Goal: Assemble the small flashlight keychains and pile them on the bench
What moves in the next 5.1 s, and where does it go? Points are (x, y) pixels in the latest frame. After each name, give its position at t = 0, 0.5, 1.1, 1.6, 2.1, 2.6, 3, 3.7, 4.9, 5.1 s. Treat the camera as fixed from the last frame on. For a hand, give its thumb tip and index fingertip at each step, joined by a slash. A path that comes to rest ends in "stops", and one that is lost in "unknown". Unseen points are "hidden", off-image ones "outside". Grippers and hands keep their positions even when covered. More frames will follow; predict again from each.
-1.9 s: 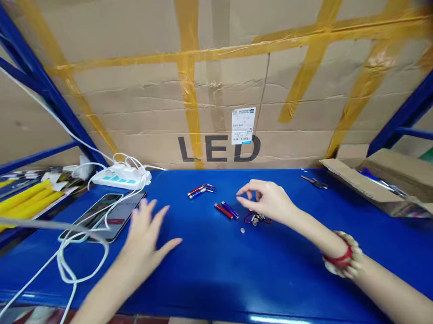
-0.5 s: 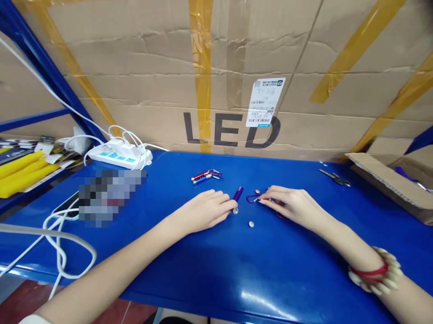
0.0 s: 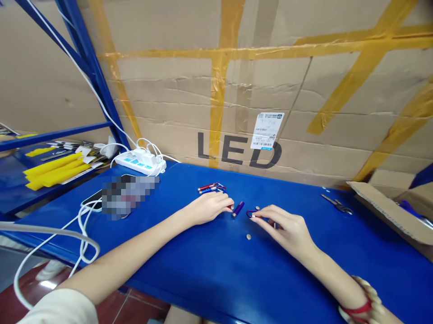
silver button battery: (253, 216) (231, 203) (239, 209) hidden hidden hidden hidden hidden hidden hidden
silver button battery: hidden hidden hidden hidden hidden hidden hidden (262, 206) (239, 207) (239, 207)
left hand: (232, 209)/(229, 208) (231, 208)/(232, 208) (238, 218)/(240, 212) (239, 215)/(241, 210) (240, 215)/(238, 207) (240, 212)/(236, 206) (242, 217)/(238, 212) (231, 203)/(235, 200) (240, 216)/(243, 203) (240, 216)/(245, 203)
right hand: (256, 219)/(253, 216) (236, 209)/(233, 206) (243, 213)/(239, 210) (243, 214)/(240, 211) (262, 193)/(259, 196) (261, 202)/(261, 203) (261, 204)/(261, 206) (263, 206)/(265, 207) (242, 209)/(242, 210) (241, 210)/(242, 211)

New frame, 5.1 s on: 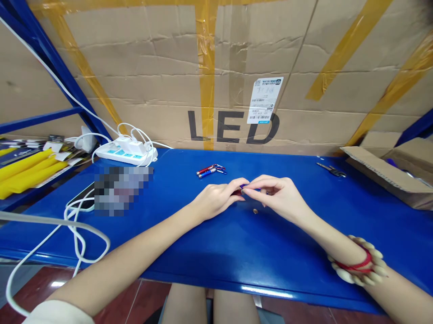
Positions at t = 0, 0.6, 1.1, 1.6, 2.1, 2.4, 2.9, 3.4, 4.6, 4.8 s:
red flashlight body: (237, 192) (239, 193) (239, 193) (240, 193) (238, 194) (236, 193) (237, 188) (238, 185) (244, 198) (243, 195)
silver button battery: hidden hidden hidden (261, 185) (243, 191) (242, 190) hidden hidden hidden hidden
silver button battery: hidden hidden hidden hidden hidden hidden hidden (270, 177) (251, 197) (249, 194)
left hand: (245, 198)/(248, 184) (245, 199)/(250, 180) (242, 195)/(242, 192) (246, 198)/(242, 193) (245, 198)/(241, 192) (244, 197)/(240, 190) (243, 195)/(239, 190) (241, 189)/(241, 187) (243, 201)/(249, 199) (243, 198)/(246, 196)
right hand: (245, 192)/(245, 193) (251, 192)/(246, 191) (265, 191)/(267, 190) (264, 188)/(259, 184) (248, 196)/(243, 194) (249, 195)/(242, 193) (251, 188)/(246, 186) (272, 179)/(273, 178) (249, 199)/(253, 200) (247, 199)/(251, 198)

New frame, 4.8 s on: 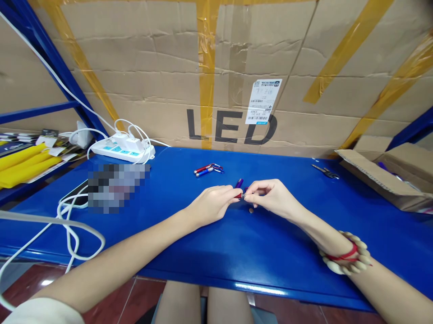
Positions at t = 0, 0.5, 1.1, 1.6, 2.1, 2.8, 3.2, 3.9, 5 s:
red flashlight body: (239, 196) (238, 186) (231, 185) (225, 176) (221, 179) (228, 185) (228, 184) (239, 188) (207, 179)
red carabiner with end cap: (277, 200) (277, 200) (277, 193) (242, 185) (241, 188) (246, 198) (245, 186) (242, 184) (223, 179)
left hand: (238, 198)/(242, 197) (240, 191)/(246, 184) (237, 185)/(240, 180) (233, 172)/(233, 186) (239, 178)/(227, 181) (240, 186)/(231, 191) (240, 183)/(231, 192) (244, 192)/(236, 205) (217, 179)/(223, 167)
right hand: (242, 199)/(246, 199) (259, 171)/(261, 175) (279, 194)/(275, 191) (248, 187)/(245, 182) (250, 189)/(247, 191) (242, 199)/(237, 195) (248, 192)/(240, 189) (248, 190)/(239, 181) (258, 177)/(250, 170)

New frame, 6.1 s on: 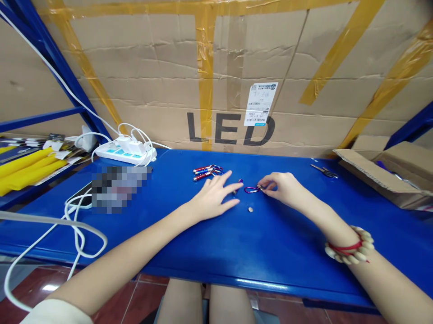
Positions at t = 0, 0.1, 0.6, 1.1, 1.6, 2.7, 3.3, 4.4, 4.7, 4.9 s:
purple flashlight body: (238, 185) (238, 186) (232, 193) (231, 210) (237, 197) (237, 186) stops
silver button battery: hidden hidden hidden (256, 184) (255, 180) (242, 186) hidden hidden hidden hidden
silver button battery: hidden hidden hidden hidden hidden hidden (254, 183) (244, 177) (241, 181) hidden
left hand: (237, 201)/(241, 186) (244, 211)/(247, 195) (228, 194)/(233, 182) (233, 191)/(237, 187) (237, 197)/(236, 197) (236, 188)/(240, 186) (236, 185)/(239, 183) (239, 190)/(241, 187) stops
right hand: (266, 189)/(259, 187) (264, 188)/(259, 184) (265, 188)/(259, 188) (263, 190)/(257, 185) (258, 181)/(254, 180) (248, 185)/(247, 182) (257, 183)/(254, 185) (255, 178)/(245, 178) (249, 185)/(239, 180) (247, 187)/(237, 179)

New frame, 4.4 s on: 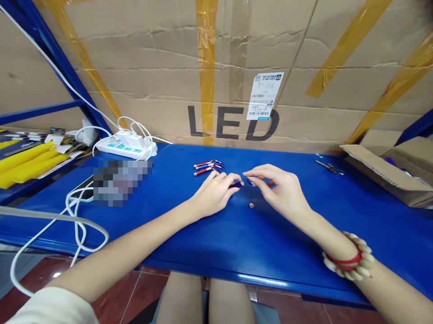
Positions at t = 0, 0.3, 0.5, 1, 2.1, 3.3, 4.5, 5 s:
silver button battery: (251, 205) (251, 205) (251, 205) (251, 205) (241, 181) hidden hidden hidden
left hand: (238, 187)/(240, 184) (238, 187)/(240, 182) (237, 187)/(238, 184) (235, 183)/(236, 181) (238, 187)/(240, 183) (237, 186)/(238, 184) (238, 195)/(242, 194) (238, 184)/(245, 181)
right hand: (255, 176)/(244, 175) (248, 182)/(238, 177) (246, 184)/(235, 176) (247, 206)/(249, 200) (246, 185)/(241, 177) (265, 183)/(264, 183) (243, 191)/(247, 203) (242, 183)/(245, 185)

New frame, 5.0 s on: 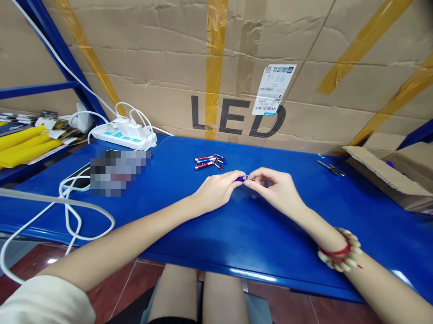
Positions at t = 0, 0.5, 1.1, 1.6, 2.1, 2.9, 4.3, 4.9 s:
purple flashlight body: (239, 179) (238, 188) (238, 185) (241, 184) (241, 186) (240, 179) (242, 183) (240, 182)
left hand: (240, 182)/(246, 179) (242, 191)/(245, 190) (240, 187)/(243, 188) (246, 186)/(248, 190) (246, 189)/(248, 192) (240, 180)/(246, 178) (245, 187)/(249, 183) (244, 185)/(249, 185)
right hand: (245, 181)/(246, 183) (249, 186)/(249, 188) (246, 185)/(248, 187) (249, 181)/(250, 184) (251, 185)/(251, 192) (246, 183)/(249, 182) (246, 183)/(251, 192) (255, 183)/(252, 182)

